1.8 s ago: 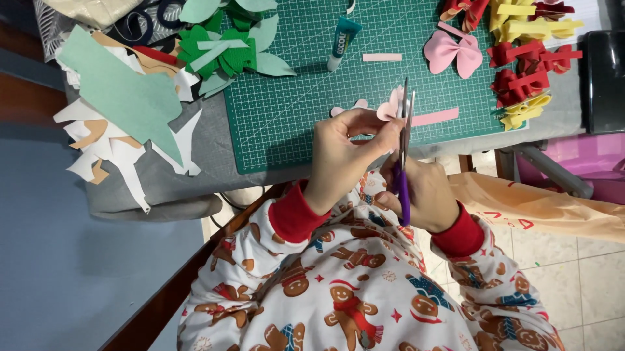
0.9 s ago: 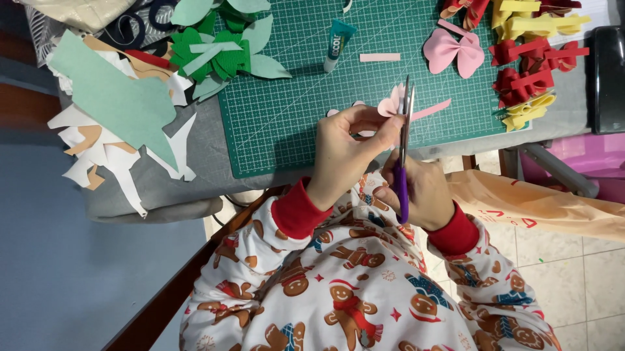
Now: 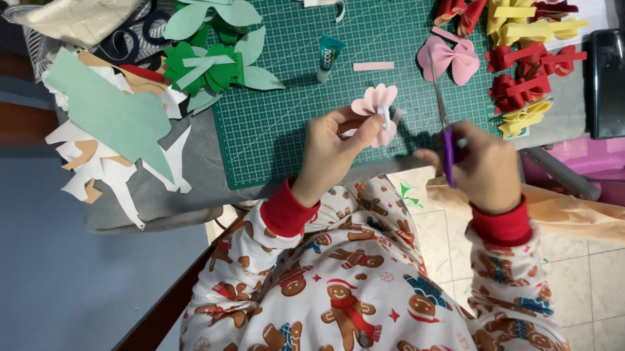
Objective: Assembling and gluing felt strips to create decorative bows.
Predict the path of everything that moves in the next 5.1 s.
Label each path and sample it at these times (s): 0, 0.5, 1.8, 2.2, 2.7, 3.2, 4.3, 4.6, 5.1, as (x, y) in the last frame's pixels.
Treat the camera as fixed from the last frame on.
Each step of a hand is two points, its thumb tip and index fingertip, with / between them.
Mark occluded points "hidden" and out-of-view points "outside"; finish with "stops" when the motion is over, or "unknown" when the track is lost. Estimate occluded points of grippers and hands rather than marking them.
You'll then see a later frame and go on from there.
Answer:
pale pink scalloped felt bow: (379, 113) (384, 129) (380, 120) (375, 133) (369, 148) (373, 154) (366, 159) (365, 159) (329, 167)
left hand: (376, 123)/(382, 115) (381, 141)/(391, 134) (375, 136)/(382, 127) (367, 149)/(374, 132) (374, 166)/(379, 148) (375, 166)/(379, 145) (368, 169)/(370, 152) (369, 173)/(366, 155) (338, 178)/(338, 166)
right hand: (418, 155)/(448, 141) (445, 135)/(454, 127) (387, 138)/(400, 128) (386, 149)/(395, 138) (381, 158)/(404, 146) (391, 159)/(399, 148) (380, 166)/(392, 158) (382, 166)/(387, 156) (347, 175)/(354, 163)

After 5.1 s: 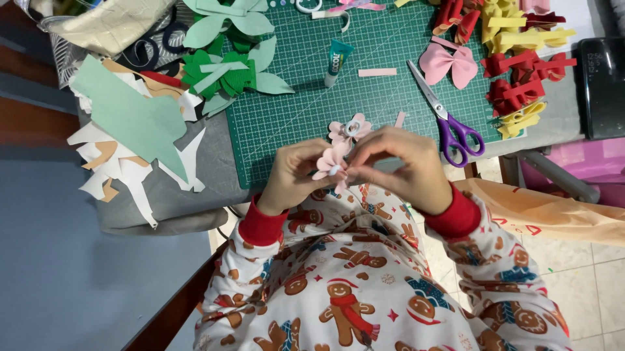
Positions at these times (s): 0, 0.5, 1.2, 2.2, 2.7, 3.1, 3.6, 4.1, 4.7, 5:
pale pink scalloped felt bow: (334, 166) (314, 161) (335, 195) (350, 202) (353, 202) (353, 203) (353, 203) (353, 203) (319, 188) (301, 166)
teal glue tube: (337, 61) (337, 53) (419, 109) (401, 146) (401, 149) (401, 146) (410, 151) (410, 147) (415, 85) (366, 44)
left hand: (343, 177)/(342, 166) (317, 159)/(313, 150) (347, 195)/(337, 183) (353, 197)/(351, 190) (356, 203)/(354, 192) (358, 205)/(355, 193) (356, 204)/(355, 194) (356, 204)/(356, 193) (328, 193)/(326, 183) (313, 163)/(304, 161)
right hand: (351, 174)/(358, 161) (331, 69)/(354, 56) (428, 107)/(428, 96) (424, 137)/(417, 139) (418, 145)/(414, 147) (417, 143)/(416, 146) (430, 147)/(424, 147) (428, 143)/(423, 144) (436, 84)/(435, 78) (378, 40)/(389, 26)

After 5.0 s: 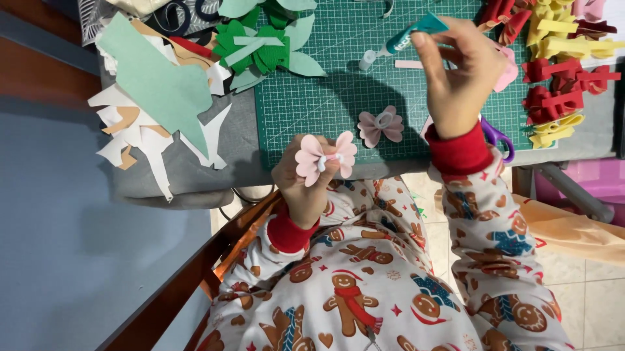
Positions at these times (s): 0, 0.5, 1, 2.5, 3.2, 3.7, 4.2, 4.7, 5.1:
pale pink scalloped felt bow: (325, 158) (340, 157) (343, 160) (356, 168) (360, 166) (365, 168) (366, 160) (349, 149) (338, 142)
teal glue tube: (409, 36) (382, 41) (376, 40) stops
left hand: (337, 156)/(328, 154) (347, 160)/(346, 155) (349, 162)/(349, 162) (359, 174)/(364, 164) (364, 174)/(368, 162) (366, 177)/(376, 164) (366, 164)/(380, 157) (348, 154)/(361, 144) (339, 147)/(349, 142)
right hand: (419, 34)/(432, 20) (384, 42)/(399, 32) (415, 72)/(433, 62) (371, 175)/(389, 170) (375, 176)/(394, 175) (379, 171)/(393, 175) (381, 166)/(391, 166) (432, 148)/(456, 142) (427, 127)/(446, 105)

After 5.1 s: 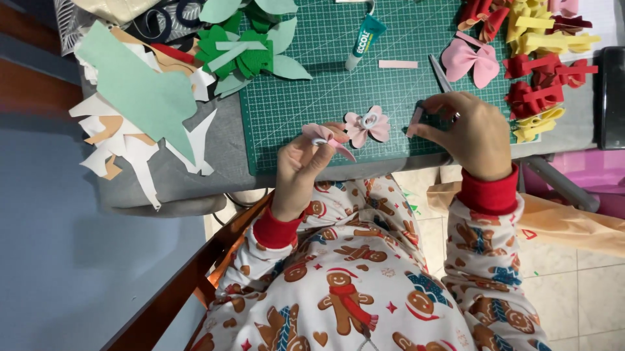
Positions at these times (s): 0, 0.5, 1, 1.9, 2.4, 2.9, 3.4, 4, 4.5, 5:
pale pink scalloped felt bow: (328, 141) (340, 148) (350, 150) (354, 163) (354, 163) (354, 166) (355, 164) (355, 163) (355, 161) (323, 136)
short pink felt strip: (415, 121) (416, 119) (429, 129) (393, 188) (396, 182) (392, 181) (390, 179) (390, 177) (392, 177) (400, 94)
left hand: (329, 146)/(339, 141) (341, 155)/(344, 149) (351, 157)/(355, 152) (363, 171)/(364, 160) (366, 172)/(366, 160) (367, 174)/(366, 161) (368, 173)/(368, 159) (367, 169)/(367, 160) (367, 167)/(366, 155) (324, 142)/(332, 135)
right hand: (416, 124)/(434, 102) (410, 133)/(421, 105) (418, 138)/(434, 111) (380, 186)/(418, 195) (379, 183)/(424, 187) (378, 176)/(423, 194) (376, 176)/(422, 189) (373, 174)/(419, 185) (377, 176)/(420, 191) (415, 103)/(418, 100)

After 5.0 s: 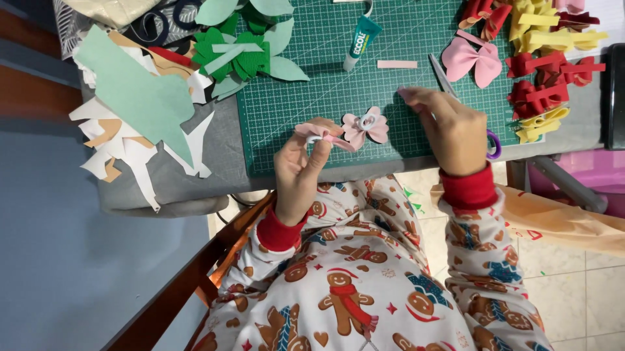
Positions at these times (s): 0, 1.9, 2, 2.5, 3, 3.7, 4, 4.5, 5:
short pink felt strip: (403, 94) (404, 108) stops
left hand: (326, 142)/(334, 135) (333, 145)/(336, 140) (336, 143)/(340, 139) (336, 146)/(339, 147) stops

